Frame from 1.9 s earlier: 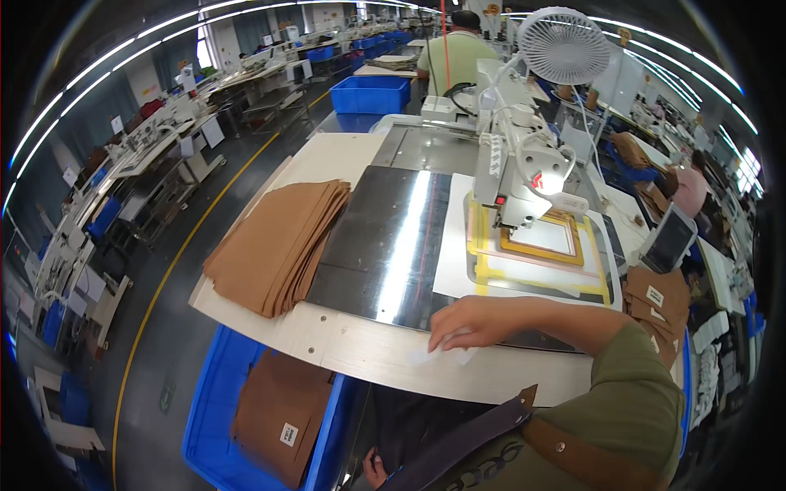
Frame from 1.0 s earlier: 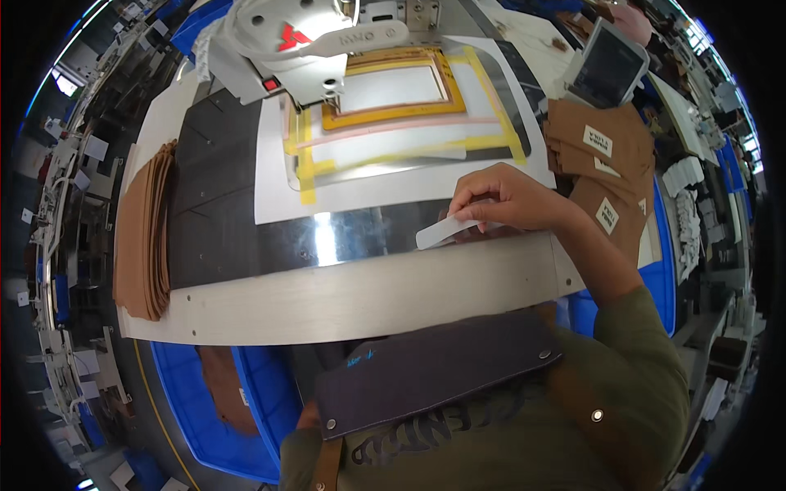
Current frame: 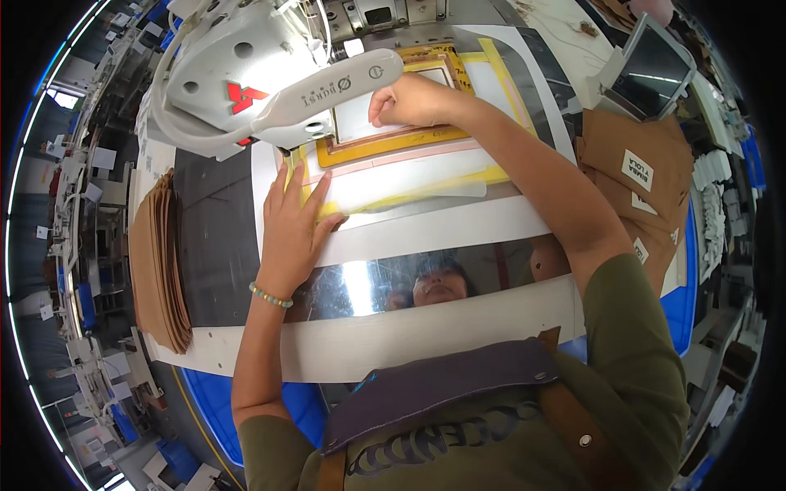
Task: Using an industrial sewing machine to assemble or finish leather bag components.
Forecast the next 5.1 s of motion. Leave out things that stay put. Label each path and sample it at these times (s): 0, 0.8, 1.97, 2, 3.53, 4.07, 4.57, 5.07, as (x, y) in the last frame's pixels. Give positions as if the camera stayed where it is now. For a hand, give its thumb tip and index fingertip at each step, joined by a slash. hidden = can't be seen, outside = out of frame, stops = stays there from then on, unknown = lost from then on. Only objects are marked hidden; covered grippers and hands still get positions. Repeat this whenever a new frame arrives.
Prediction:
translucent white strip: (357, 128) (394, 113) (404, 120) (403, 119) hidden hidden hidden hidden
plain brown fabric panel: (147, 268) (147, 268) (147, 268) (147, 268) (150, 253) (197, 228) (232, 218) (242, 190)
left hand: (336, 213)/(325, 179) (352, 191)/(333, 150) (342, 185)/(329, 153) (341, 184)/(328, 153) (151, 250)/(154, 249) (229, 249)/(231, 225) (218, 299)/(214, 285) (200, 277)/(202, 255)
right hand: (378, 125)/(375, 124) (419, 90)/(420, 87) (467, 111)/(466, 118) (468, 113)/(469, 119) (519, 103)/(507, 99) (421, 173)/(405, 170) (323, 217)/(314, 217) (332, 198)/(323, 195)

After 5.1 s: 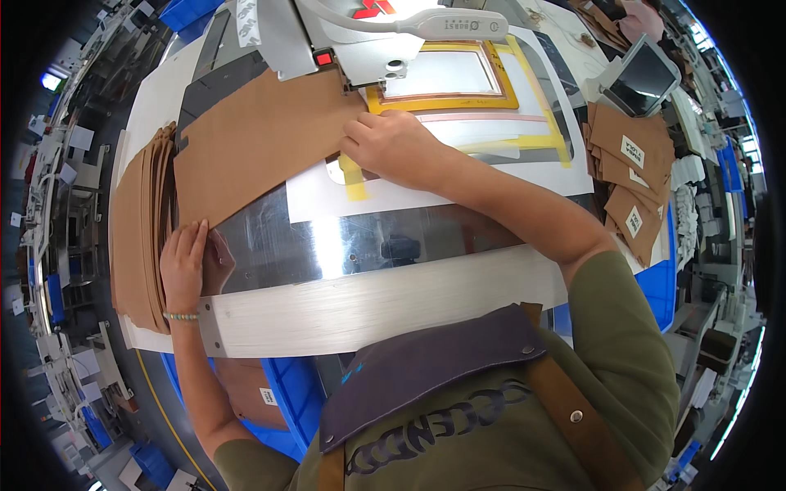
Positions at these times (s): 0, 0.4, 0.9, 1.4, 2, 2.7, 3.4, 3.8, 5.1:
plain brown fabric panel: (264, 141) (417, 82) (473, 72) (475, 73) (442, 72) (447, 72) (565, 80) stops
brown pocket piece with white label: (631, 147) (631, 147) (631, 147) (631, 147) (631, 147) (631, 147) (626, 142) (604, 103) (413, 82)
left hand: (195, 245)/(201, 218) (268, 153)/(279, 131) (334, 146)/(348, 121) (349, 156)/(348, 119) (352, 158)/(342, 121) (347, 156)/(336, 120) (328, 153)/(324, 113) (296, 155)/(294, 118) (362, 89)/(375, 67)
right hand: (366, 154)/(359, 149) (478, 124)/(476, 122) (532, 133)/(533, 108) (526, 142)/(530, 115) (530, 142)/(533, 110) (529, 143)/(529, 111) (638, 131)/(640, 118) (616, 105)/(621, 107) (420, 82)/(402, 76)

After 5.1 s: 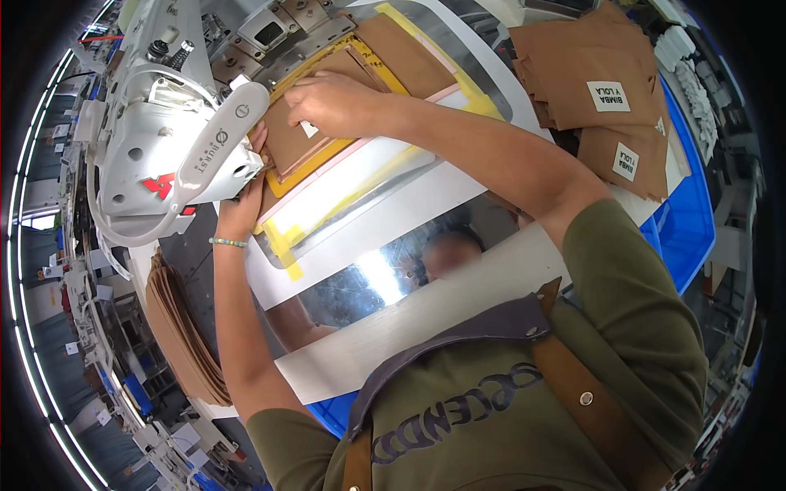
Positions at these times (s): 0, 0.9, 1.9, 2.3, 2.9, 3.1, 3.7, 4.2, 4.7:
brown pocket piece with white label: (309, 120) (343, 98) (317, 105) (329, 97) (333, 125) (331, 143) (351, 165) (357, 153) (358, 155)
left hand: (265, 162)/(265, 133) (265, 144)/(266, 127) (258, 171)/(252, 151) (260, 167)/(257, 145) (246, 176)/(242, 163) (235, 197)/(233, 187) (269, 226)/(269, 214) (324, 206)/(322, 168) (331, 206)/(325, 168)
right hand: (311, 121)/(293, 126) (315, 152)/(291, 165) (302, 154)/(280, 163) (308, 154)/(285, 162) (301, 136)/(284, 140) (302, 141)/(280, 149) (311, 166)/(294, 174) (423, 115)/(392, 105) (417, 122)/(388, 110)

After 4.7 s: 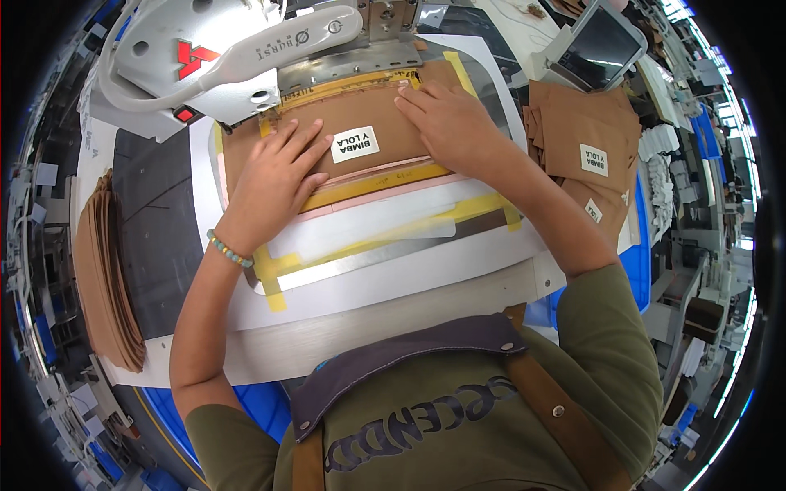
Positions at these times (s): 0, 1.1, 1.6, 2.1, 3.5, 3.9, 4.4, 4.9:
brown pocket piece with white label: (356, 137) (304, 149) (265, 162) (234, 175) (226, 166) (229, 151) (227, 131) (338, 78)
left hand: (317, 175)/(328, 136) (337, 169)/(332, 133) (317, 170)/(312, 133) (288, 163)/(284, 133) (273, 213)/(284, 177) (269, 183)/(280, 151) (265, 154)/(272, 126) (181, 160)/(179, 135)
right hand: (425, 127)/(405, 106) (378, 122)/(358, 112) (348, 128)/(324, 119) (332, 137)/(310, 128) (349, 178)/(316, 170) (370, 147)/(345, 133) (364, 148)/(346, 137) (359, 154)/(340, 140)

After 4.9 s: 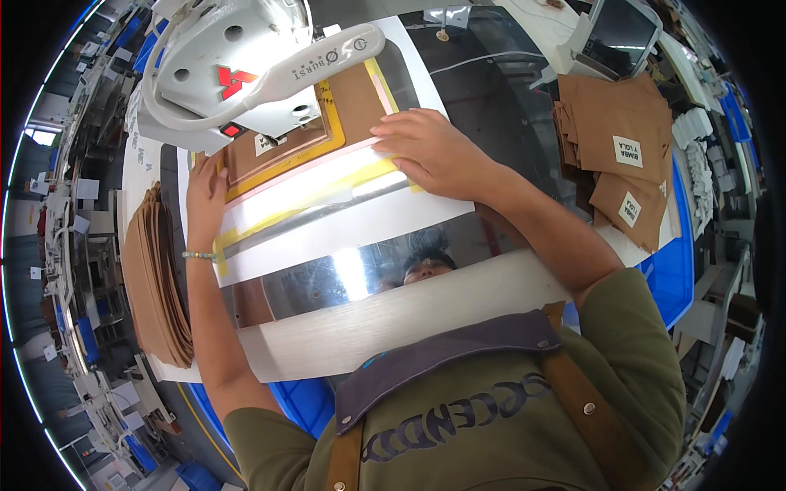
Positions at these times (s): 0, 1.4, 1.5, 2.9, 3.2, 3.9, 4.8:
translucent white strip: (309, 205) (414, 167) (412, 169) (422, 206) (424, 195) (369, 107) (381, 106)
plain brown fabric panel: (354, 104) (369, 116) (367, 118) (288, 401) (272, 401) hidden hidden
brown pocket piece with white label: (275, 140) (275, 140) (275, 140) (296, 392) (285, 398) hidden hidden
left hand: (228, 174)/(224, 151) (292, 130)/(277, 147) (290, 129)/(277, 147) (322, 430)/(324, 431) (249, 413)/(247, 416) (324, 198)/(310, 163) (333, 185)/(313, 146)
right hand: (400, 161)/(380, 149) (461, 152)/(459, 152) (460, 153)/(459, 153) (434, 172)/(424, 168) (435, 161)/(428, 158) (407, 92)/(408, 94) (422, 80)/(421, 81)

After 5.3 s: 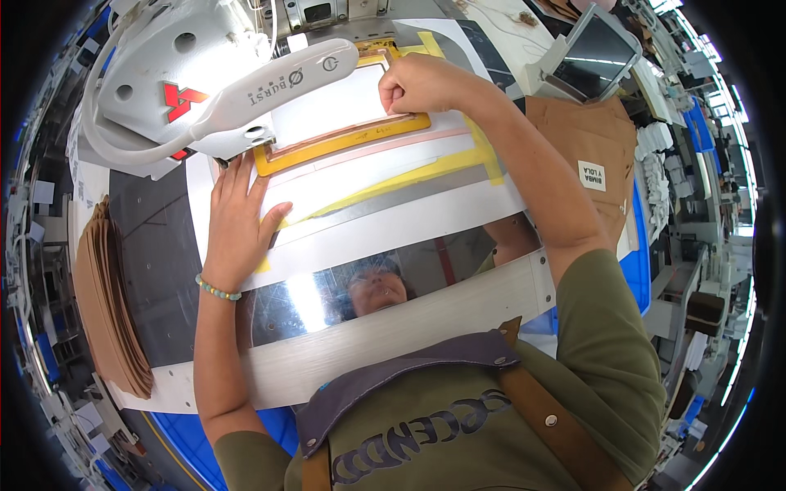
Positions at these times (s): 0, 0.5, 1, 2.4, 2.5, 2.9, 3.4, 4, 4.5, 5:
plain brown fabric panel: (101, 301) (101, 301) (101, 301) (117, 276) (130, 258) (169, 226) (177, 210) (196, 201) (304, 126) (336, 99)
left hand: (286, 204)/(265, 164) (283, 198)/(265, 162) (286, 201)/(268, 167) (136, 269)/(134, 262) (161, 268)/(159, 262) (195, 274)/(188, 266) (170, 300)/(165, 288) (159, 306)/(154, 287) (212, 222)/(220, 193) (249, 211)/(248, 175)
right hand: (401, 111)/(397, 113) (392, 89)/(392, 95) (309, 130)/(296, 135) (328, 282)/(303, 281) (309, 263)/(286, 261) (214, 249)/(203, 237) (229, 196)/(222, 197) (290, 197)/(286, 195) (434, 144)/(433, 146) (443, 157)/(449, 119)

